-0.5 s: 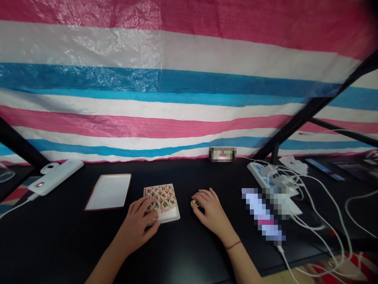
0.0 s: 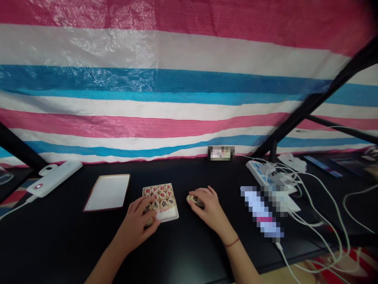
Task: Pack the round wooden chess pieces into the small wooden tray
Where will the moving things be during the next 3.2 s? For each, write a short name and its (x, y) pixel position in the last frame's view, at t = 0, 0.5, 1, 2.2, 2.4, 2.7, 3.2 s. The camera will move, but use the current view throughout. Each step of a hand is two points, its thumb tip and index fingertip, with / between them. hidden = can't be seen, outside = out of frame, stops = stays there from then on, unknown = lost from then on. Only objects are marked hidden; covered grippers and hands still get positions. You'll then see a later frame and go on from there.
round wooden chess piece: (194, 200) (163, 204) (171, 195) (171, 194) (172, 194) (169, 203) (158, 218)
round wooden chess piece: (191, 198) (158, 205) (149, 207) (155, 217) hidden hidden hidden
left hand: (154, 218)/(154, 219) (154, 213)/(157, 199) (155, 201)/(158, 195) (159, 220)/(162, 223) (159, 219)/(164, 220) (155, 211)/(160, 211) (150, 203)/(154, 197)
right hand: (191, 200)/(188, 196) (155, 209)/(154, 201) (165, 198)/(166, 192) (170, 194)/(170, 190) (170, 195)/(169, 191) (166, 207)/(163, 201) (156, 223)/(156, 221)

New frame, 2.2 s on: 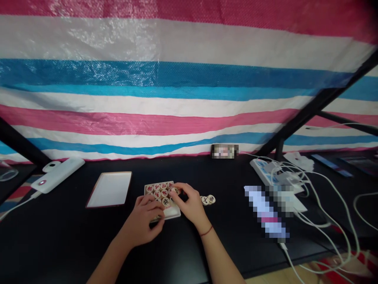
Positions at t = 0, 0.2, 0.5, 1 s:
round wooden chess piece: (174, 192) (175, 193) (171, 201) (160, 216)
left hand: (161, 218)/(164, 221) (161, 217)/(166, 217) (157, 209)/(162, 209) (152, 200)/(156, 194)
right hand: (172, 192)/(172, 188) (172, 193)/(171, 189) (168, 205)/(165, 199) (158, 221)/(158, 219)

